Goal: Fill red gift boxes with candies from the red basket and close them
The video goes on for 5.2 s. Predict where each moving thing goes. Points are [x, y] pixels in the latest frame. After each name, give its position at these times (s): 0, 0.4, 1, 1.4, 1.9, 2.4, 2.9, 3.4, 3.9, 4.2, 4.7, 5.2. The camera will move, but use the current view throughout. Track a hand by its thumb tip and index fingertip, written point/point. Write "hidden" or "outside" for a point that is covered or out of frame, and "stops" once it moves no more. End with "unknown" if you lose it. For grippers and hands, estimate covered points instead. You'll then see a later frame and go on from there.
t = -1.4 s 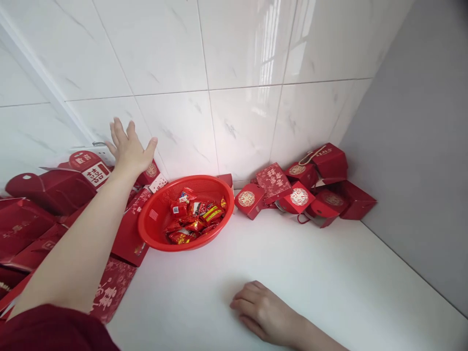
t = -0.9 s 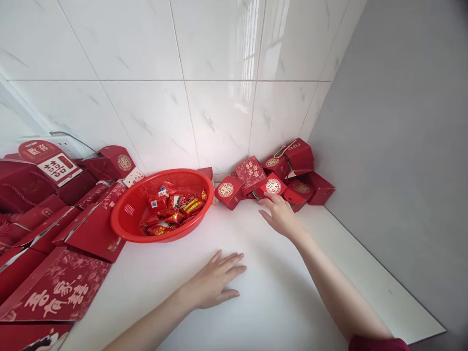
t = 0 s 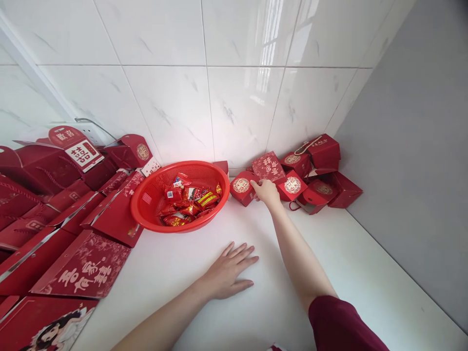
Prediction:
small red gift box with gold emblem and cord handles: [244, 187] [249, 186] [232, 264] [240, 281] [238, 262] [237, 270] [232, 271] [231, 277] [228, 271] [228, 276] [233, 260] [236, 257]
right hand: [252, 182]/[256, 187] [257, 174]/[263, 183] [271, 252]/[269, 266] [265, 257]/[266, 256] [261, 252]/[267, 258] [253, 261]/[266, 275] [243, 271]/[263, 281] [244, 295]/[241, 274] [246, 293]/[240, 294] [245, 296]/[240, 296] [257, 265]/[252, 246] [248, 275]/[254, 238]

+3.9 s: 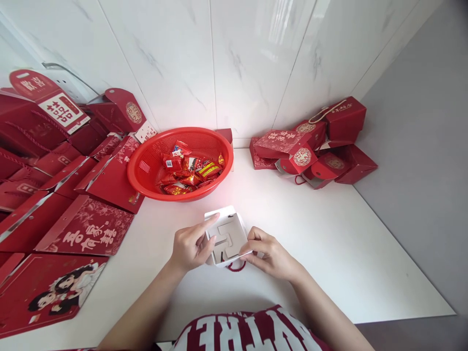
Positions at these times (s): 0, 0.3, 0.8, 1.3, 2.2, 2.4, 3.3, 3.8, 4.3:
small red gift box with gold emblem and cord handles: [227, 238] [227, 242] [232, 228] [235, 226] [235, 238] [235, 237] [229, 230] stops
left hand: [211, 237]/[218, 216] [213, 225]/[217, 224] [216, 236]/[214, 228] [236, 255]/[208, 207] [237, 267]/[226, 215] [237, 265]/[221, 209] [203, 245]/[200, 206] [173, 187]/[176, 188] [169, 183]/[177, 173]
right hand: [244, 257]/[238, 258] [243, 260]/[238, 259] [256, 233]/[252, 216] [247, 242]/[254, 208] [238, 266]/[248, 209] [238, 265]/[249, 208] [232, 254]/[244, 200] [232, 254]/[242, 201] [233, 255]/[240, 203]

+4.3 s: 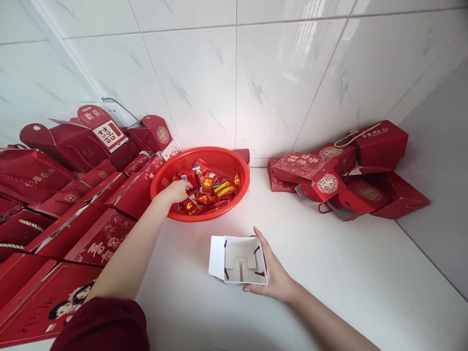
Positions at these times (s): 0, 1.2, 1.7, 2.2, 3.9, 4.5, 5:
shiny red and gold wrapped candy: hidden hidden hidden hidden hidden [245, 258] [242, 270]
left hand: [187, 199]/[196, 188] [194, 183]/[187, 185] [185, 169]/[185, 177] [193, 174]/[193, 182] unknown

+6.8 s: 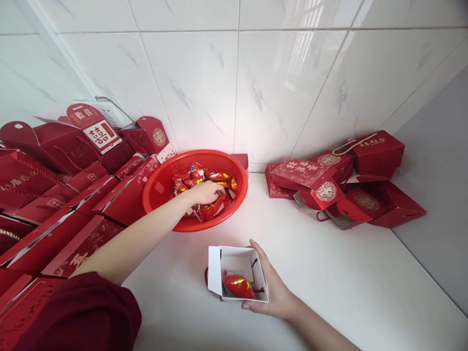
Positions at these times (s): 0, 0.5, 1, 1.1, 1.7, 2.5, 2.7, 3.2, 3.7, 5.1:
left hand: [219, 198]/[227, 195] [227, 197]/[224, 178] [205, 195]/[215, 180] [204, 195]/[216, 183] [201, 174]/[201, 175] unknown

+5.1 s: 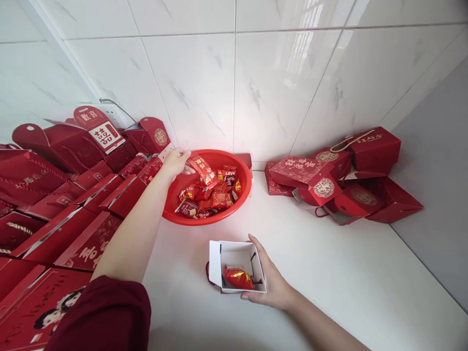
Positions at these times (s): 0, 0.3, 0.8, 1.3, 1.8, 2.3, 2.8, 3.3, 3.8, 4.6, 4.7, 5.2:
small red gift box with gold emblem and cord handles: [241, 266] [240, 266] [240, 267] [241, 267] [241, 266] [241, 266] [244, 275] [243, 273] [236, 276] [230, 283] [225, 286] [206, 280]
dark red and white candy packet: hidden hidden hidden hidden [208, 204] [215, 206] [241, 261] [241, 261] hidden hidden hidden hidden
left hand: [191, 153]/[191, 155] [198, 171]/[191, 163] [192, 193]/[187, 192] [211, 209]/[197, 206] [211, 217]/[211, 206] [223, 216]/[223, 201] [222, 277]/[215, 226] [218, 270]/[227, 244] [227, 267]/[230, 245] [222, 277]/[230, 259] [217, 277]/[226, 259] [219, 294]/[216, 254]
right hand: [243, 300]/[250, 236] [244, 299]/[251, 236] [243, 298]/[250, 237] [243, 299]/[251, 236] [243, 298]/[250, 237] [243, 297]/[252, 235] [256, 309]/[261, 234] [295, 271]/[271, 240] [250, 293]/[246, 260] [248, 307]/[241, 269] [250, 323]/[241, 276] [239, 336]/[226, 305]

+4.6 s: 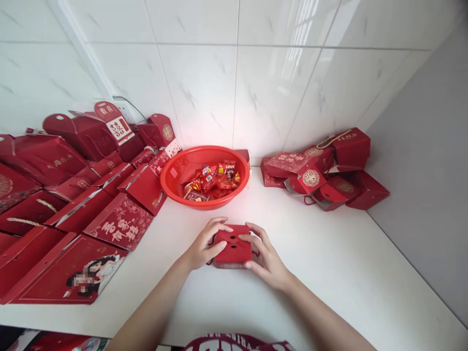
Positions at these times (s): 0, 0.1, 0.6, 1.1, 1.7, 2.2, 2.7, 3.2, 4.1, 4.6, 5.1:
small red gift box with gold emblem and cord handles: [232, 246] [228, 247] [212, 244] [216, 236] [220, 230] [209, 239] [171, 228] [145, 136] [152, 138] [161, 131] [161, 131]
left hand: [226, 241]/[231, 229] [221, 241]/[228, 229] [223, 255]/[220, 225] [225, 246]/[221, 211] [228, 234]/[207, 210] [207, 242]/[208, 226] [153, 219]/[155, 207] [143, 125]/[129, 121] [160, 151]/[142, 130] [174, 138]/[156, 109] [257, 272]/[269, 245]
right hand: [247, 261]/[241, 236] [249, 270]/[241, 241] [239, 286]/[229, 260] [245, 269]/[236, 248] [242, 270]/[235, 243] [243, 270]/[236, 242] [245, 271]/[235, 244] [246, 264]/[236, 240] [245, 264]/[233, 243] [248, 255]/[238, 239] [321, 203]/[318, 203]

